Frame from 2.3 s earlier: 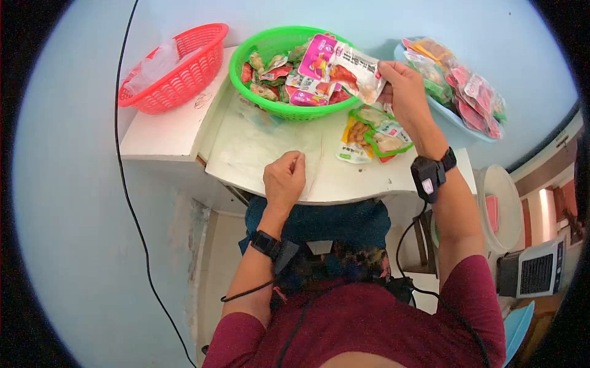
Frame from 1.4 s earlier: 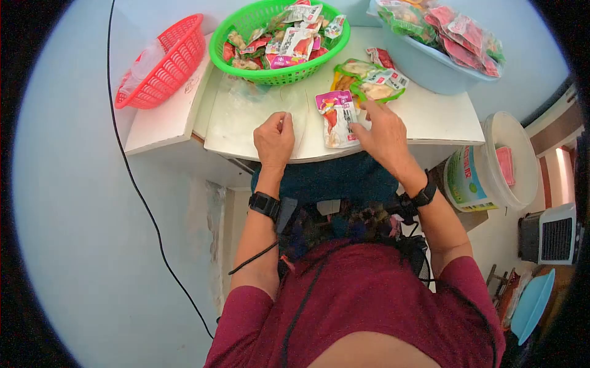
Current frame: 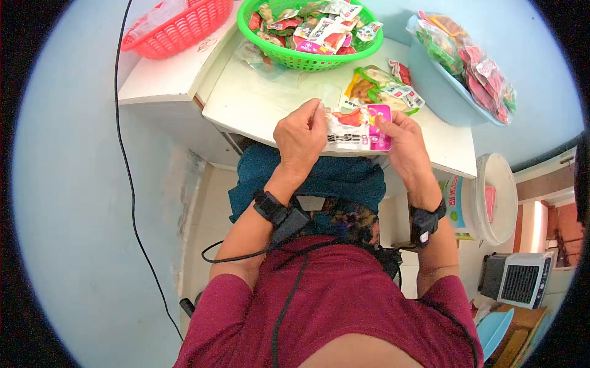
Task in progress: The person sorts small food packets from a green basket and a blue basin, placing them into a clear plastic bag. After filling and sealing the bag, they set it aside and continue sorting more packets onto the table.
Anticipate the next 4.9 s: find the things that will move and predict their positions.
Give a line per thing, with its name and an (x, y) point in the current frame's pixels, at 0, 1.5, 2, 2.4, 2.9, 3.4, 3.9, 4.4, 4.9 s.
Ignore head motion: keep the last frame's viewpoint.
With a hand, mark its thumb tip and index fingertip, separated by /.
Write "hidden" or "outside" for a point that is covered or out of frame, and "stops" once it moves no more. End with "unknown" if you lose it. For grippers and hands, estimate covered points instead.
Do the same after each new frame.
pink and white snack packet: (358, 128) (265, 115) stops
pink and white snack packet: (324, 36) (324, 36) (324, 36) (324, 36) (319, 31) (361, 36) (368, 128) (306, 101) (288, 96)
left hand: (322, 107)/(317, 101) (328, 107)/(327, 101) (321, 104)/(320, 98) (321, 105)/(320, 102) (322, 106)/(321, 104) (323, 109)/(322, 106) (331, 105)/(330, 98) (339, 104)/(339, 95) (335, 105)/(335, 95)
right hand: (379, 114)/(376, 115) (309, 126)/(305, 121) (352, 88)/(345, 88) (334, 36)/(356, 35) (321, 40)/(336, 38) (383, 36)/(388, 34) (396, 109)/(393, 107) (354, 95)/(348, 94) (332, 97)/(319, 101)

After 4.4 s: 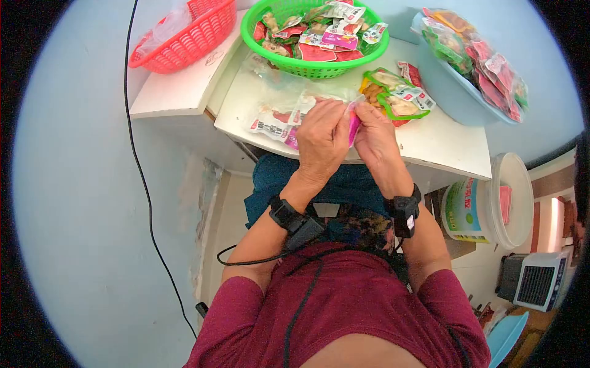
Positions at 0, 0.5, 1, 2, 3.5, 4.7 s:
pink and white snack packet: (313, 110) (296, 105) (290, 104) stops
pink and white snack packet: (345, 11) (345, 11) (345, 11) (342, 11) (349, 24) (371, 161)
left hand: (345, 113)/(345, 104) (342, 114)/(341, 104) (347, 118)/(348, 108) (329, 111)/(328, 107) (331, 111)/(328, 108) (340, 130)/(346, 127)
right hand: (362, 102)/(355, 102) (340, 104)/(328, 109) (338, 109)/(326, 110) (355, 22)/(350, 9) (379, 27)/(370, 32) (365, 130)/(369, 132)

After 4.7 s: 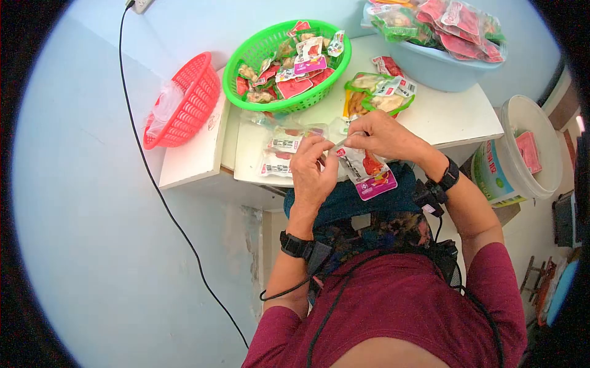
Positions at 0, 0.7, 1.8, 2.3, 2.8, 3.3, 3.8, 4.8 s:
pink and white snack packet: (366, 169) (362, 157) (311, 158) (281, 162) stops
pink and white snack packet: (310, 55) (310, 55) (310, 55) (310, 55) (310, 55) (310, 55) (307, 56) (379, 128)
clear plastic zip bag: (297, 150) (295, 153) (291, 158) (282, 160) (280, 159) (284, 158) (280, 161) (294, 158)
left hand: (329, 152)/(332, 147) (327, 144)/(328, 146) (328, 165)/(328, 141) (320, 170)/(321, 148) (319, 171)/(319, 148) (317, 166)/(315, 148) (321, 174)/(306, 153) (322, 165)/(318, 155)
right hand: (348, 144)/(356, 143) (385, 160)/(384, 163) (345, 150)/(334, 141) (301, 154)/(291, 144) (302, 159)/(294, 147) (328, 96)/(331, 103) (310, 62)/(327, 54) (406, 107)/(404, 112)

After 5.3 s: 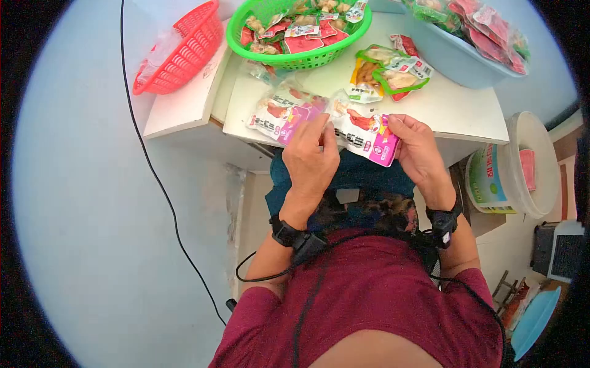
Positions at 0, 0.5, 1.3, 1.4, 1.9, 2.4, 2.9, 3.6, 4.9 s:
pink and white snack packet: (363, 131) (311, 110) (296, 97) (294, 95) (297, 99) (297, 99) (297, 99) (297, 99) hidden
clear plastic zip bag: (295, 117) (295, 110) (297, 110) (297, 110) (304, 115) (301, 117) (296, 123) (290, 128) (296, 95)
left hand: (329, 126)/(325, 116) (327, 123)/(328, 113) (331, 125)/(331, 117) (332, 126)/(333, 118) (339, 165)/(344, 148) (330, 170)/(333, 160) (306, 179)/(305, 173) (273, 175)/(275, 172) (220, 88)/(222, 73)
right hand: (391, 115)/(383, 118) (345, 101)/(335, 103) (320, 98)/(320, 96) (321, 96)/(321, 96) (354, 111)/(348, 104) (348, 95)/(340, 87) (356, 104)/(344, 97) (347, 126)/(340, 118) (329, 27)/(329, 41)

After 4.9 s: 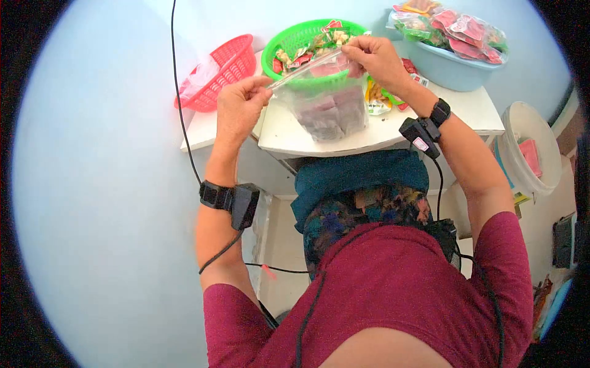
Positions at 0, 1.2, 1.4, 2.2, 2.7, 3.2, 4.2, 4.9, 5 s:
clear plastic zip bag: (324, 99) (339, 94) (336, 95) (335, 92) (331, 90) (338, 92) (334, 82) (337, 93) (335, 97)
left hand: (269, 93)/(269, 83) (326, 59)/(320, 60) (324, 59)/(320, 62) (307, 67)/(296, 70) (273, 79)/(268, 77) (320, 65)/(313, 64) (310, 50)/(302, 54) (322, 70)/(316, 78) (321, 71)/(315, 83)
right hand: (344, 50)/(345, 60) (347, 50)/(343, 56) (344, 49)/(343, 57) (341, 49)/(338, 55) (341, 48)/(339, 57) (345, 48)/(342, 55) (334, 49)/(329, 61) (352, 75)/(347, 79) (353, 77)/(347, 76)

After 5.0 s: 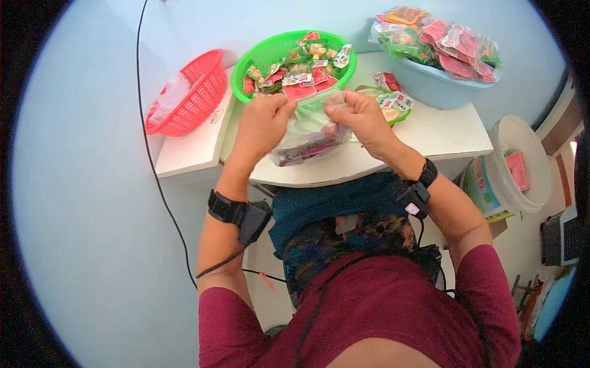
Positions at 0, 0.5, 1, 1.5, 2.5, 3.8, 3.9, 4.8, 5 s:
clear plastic zip bag: (309, 132) (306, 140) (301, 136) (303, 131) (428, 210) (514, 187) (513, 181) (513, 176) (513, 176)
left hand: (293, 103)/(287, 115) (303, 121)/(304, 125) (281, 134)/(282, 124) (304, 145)/(297, 133) (411, 187)/(412, 181) (415, 152)/(408, 156) stops
right hand: (329, 109)/(323, 106) (335, 156)/(321, 112) (320, 138)/(317, 123) (322, 127)/(321, 120) (443, 204)/(430, 202) (523, 176)/(523, 173) (511, 164)/(515, 169) (510, 171)/(508, 174) (514, 150)/(518, 154)

